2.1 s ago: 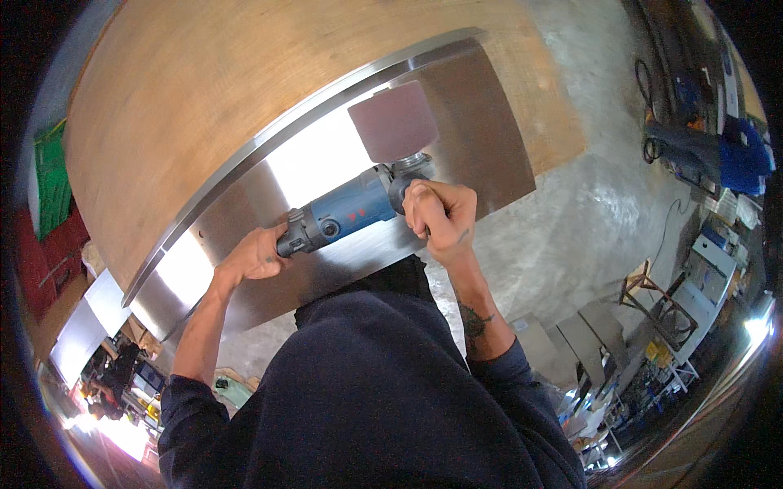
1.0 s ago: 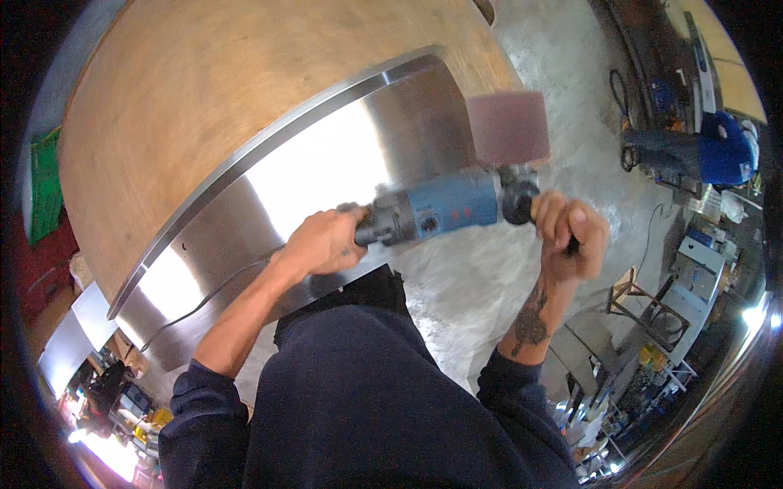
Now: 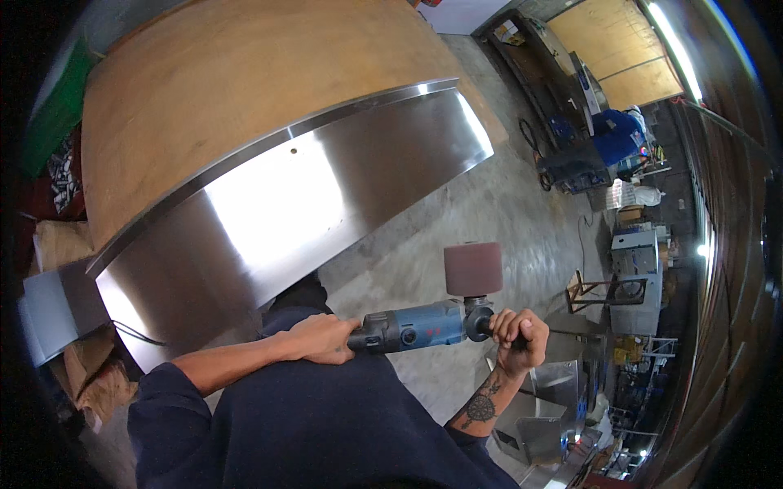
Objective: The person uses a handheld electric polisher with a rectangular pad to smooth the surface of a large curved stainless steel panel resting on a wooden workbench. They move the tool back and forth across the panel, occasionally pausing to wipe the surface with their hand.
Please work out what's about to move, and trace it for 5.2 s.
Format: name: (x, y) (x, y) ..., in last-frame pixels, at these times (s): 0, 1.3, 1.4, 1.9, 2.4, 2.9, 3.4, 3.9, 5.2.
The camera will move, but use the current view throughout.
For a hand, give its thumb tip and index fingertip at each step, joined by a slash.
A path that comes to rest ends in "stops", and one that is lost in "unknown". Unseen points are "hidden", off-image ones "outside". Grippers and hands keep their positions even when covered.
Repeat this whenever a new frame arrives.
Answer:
blue electric polisher with maroon abrasive drum: (440, 323) (100, 429) (96, 442) (117, 419) (114, 384) (113, 372) (121, 364) (143, 348) (245, 282)
right hand: (530, 322)/(511, 336) (78, 418)/(89, 422) unknown

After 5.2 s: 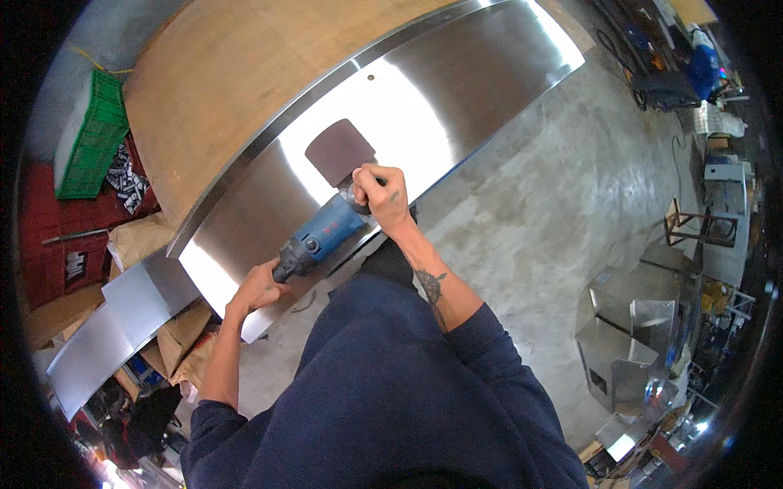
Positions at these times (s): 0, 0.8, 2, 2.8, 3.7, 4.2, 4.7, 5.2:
blue electric polisher with maroon abrasive drum: (335, 221) (422, 152) (520, 82) (559, 54) (624, 86) (615, 200) (579, 306) (516, 373)
left hand: (286, 288)/(284, 267) (359, 229)/(354, 212) (466, 135)/(453, 127) (525, 95)/(505, 90) (588, 122)/(574, 114) (556, 210)/(552, 206) (516, 305)/(516, 296) (456, 371)/(455, 361)
right hand: (357, 172)/(364, 197) (458, 103)/(461, 127) (553, 51)/(556, 66) (585, 29)/(586, 39) (667, 75)/(666, 88) (678, 193)/(672, 208) (647, 310)/(635, 321) (586, 370)/(573, 378)

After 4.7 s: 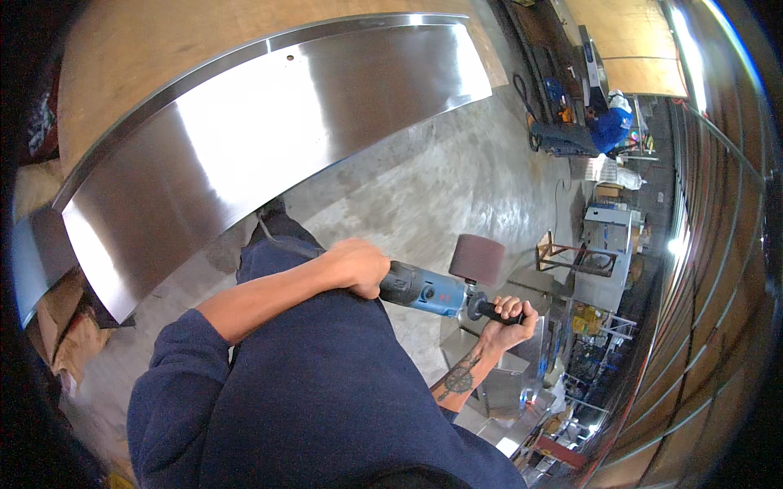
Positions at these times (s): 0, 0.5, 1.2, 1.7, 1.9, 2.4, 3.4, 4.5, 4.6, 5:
blue electric polisher with maroon abrasive drum: (444, 296) (368, 377) (181, 372) (119, 350) (113, 349) (106, 342) (118, 318) (111, 331) (112, 330) (123, 316)
left hand: (363, 289)/(363, 280) (292, 371)/(291, 358) (159, 390)/(153, 367) (113, 374)/(107, 353) (110, 377)/(104, 359) (105, 372)/(99, 353) (108, 355)/(102, 334) (103, 365)/(95, 340) (103, 364)/(96, 342) (110, 354)/(104, 334)
right hand: (531, 304)/(517, 317) (460, 375)/(444, 384) (232, 390)/(229, 398) (117, 352)/(123, 368) (105, 353)/(112, 365) (96, 338)/(105, 354) (120, 308)/(124, 327) (105, 333)/(116, 350) (107, 331)/(117, 348) (121, 308)/(130, 327)

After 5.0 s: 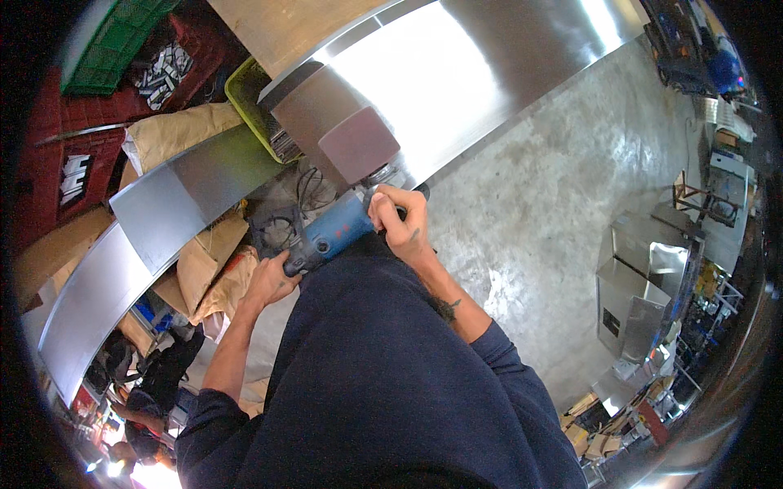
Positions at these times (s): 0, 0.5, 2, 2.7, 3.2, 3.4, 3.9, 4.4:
blue electric polisher with maroon abrasive drum: (343, 221) (404, 173) (554, 77) (591, 54) (615, 43) (622, 40) (633, 29) (646, 25)
left hand: (298, 277)/(288, 256) (342, 235)/(332, 216) (498, 124)/(486, 110) (552, 88)/(539, 78) (587, 71)/(570, 60) (599, 66)/(581, 57) (612, 51)/(596, 41) (624, 42)/(611, 32)
right hand: (377, 194)/(380, 220) (455, 131)/(452, 157) (593, 53)/(593, 70) (624, 40)/(624, 52) (643, 33)/(644, 43) (648, 29)/(649, 39) (656, 22)/(656, 29) (669, 22)/(668, 28)

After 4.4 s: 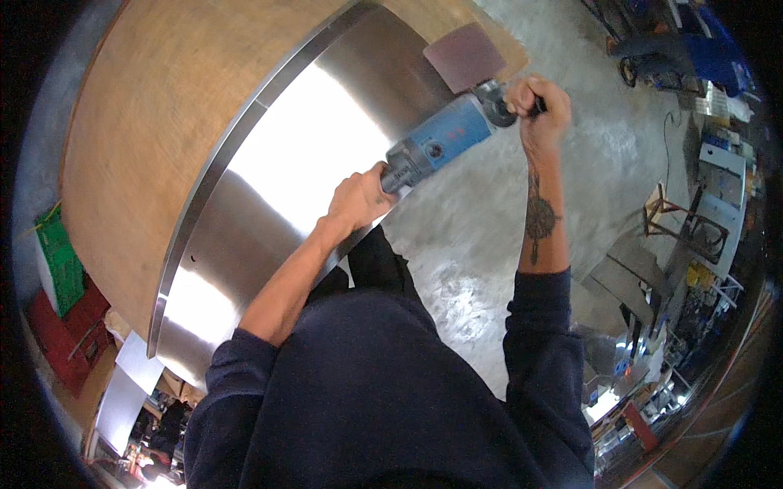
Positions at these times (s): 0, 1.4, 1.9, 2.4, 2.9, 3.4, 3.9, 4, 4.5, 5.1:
blue electric polisher with maroon abrasive drum: (459, 126) (355, 434) (343, 441) (359, 428) (419, 409) (513, 295) (588, 208) (589, 191) (591, 138) (591, 87)
left hand: (388, 204)/(379, 176) (312, 414)/(311, 401) (299, 422)/(300, 407) (311, 407)/(314, 391) (355, 376)/(363, 356) (443, 274)/(451, 254) (372, 170)/(336, 171) (343, 148)/(303, 159) (435, 74)/(397, 59) (504, 90)/(483, 77)
right hand: (538, 84)/(531, 108) (413, 464)/(404, 462) (386, 460)/(377, 459) (401, 451)/(390, 450) (452, 441)/(450, 439) (542, 308)/(541, 320) (610, 195)/(612, 214) (613, 178)/(616, 199) (620, 121)/(623, 142) (603, 72)/(611, 84)

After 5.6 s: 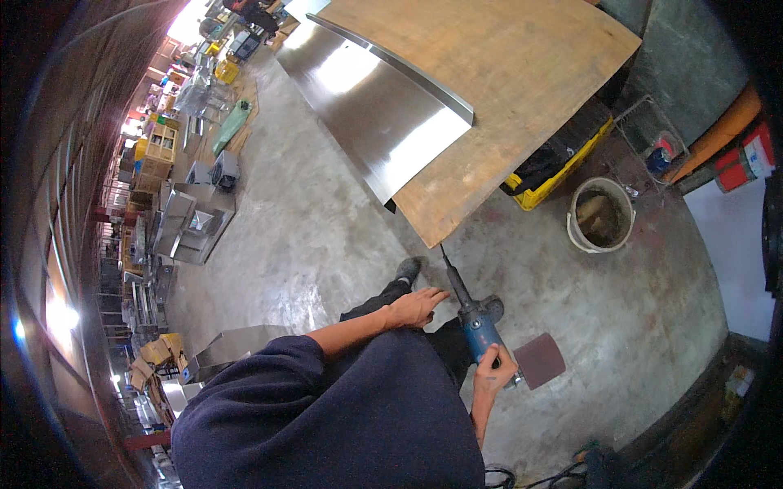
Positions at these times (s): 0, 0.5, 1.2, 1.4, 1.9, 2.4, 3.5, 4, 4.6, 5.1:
blue electric polisher with maroon abrasive drum: (485, 341) (481, 346) (422, 324) (394, 316) (359, 307) (362, 308) (471, 307) (479, 301) (479, 314) (473, 313)
left hand: (429, 315)/(447, 292) (444, 335)/(469, 310) (389, 180)/(386, 162) (390, 156)/(389, 132) (395, 155)/(407, 134) (391, 164)/(406, 141) (396, 166)/(390, 135) (393, 165)/(386, 136) (412, 143)/(407, 125) (449, 152)/(446, 133)
right hand: (493, 345)/(487, 358) (491, 352)/(488, 364) (442, 332)/(432, 350) (418, 331)/(407, 342) (379, 326)/(366, 338) (380, 328)/(366, 340) (472, 324)/(472, 338) (485, 318)/(485, 333) (485, 333)/(483, 349) (485, 330)/(479, 348)

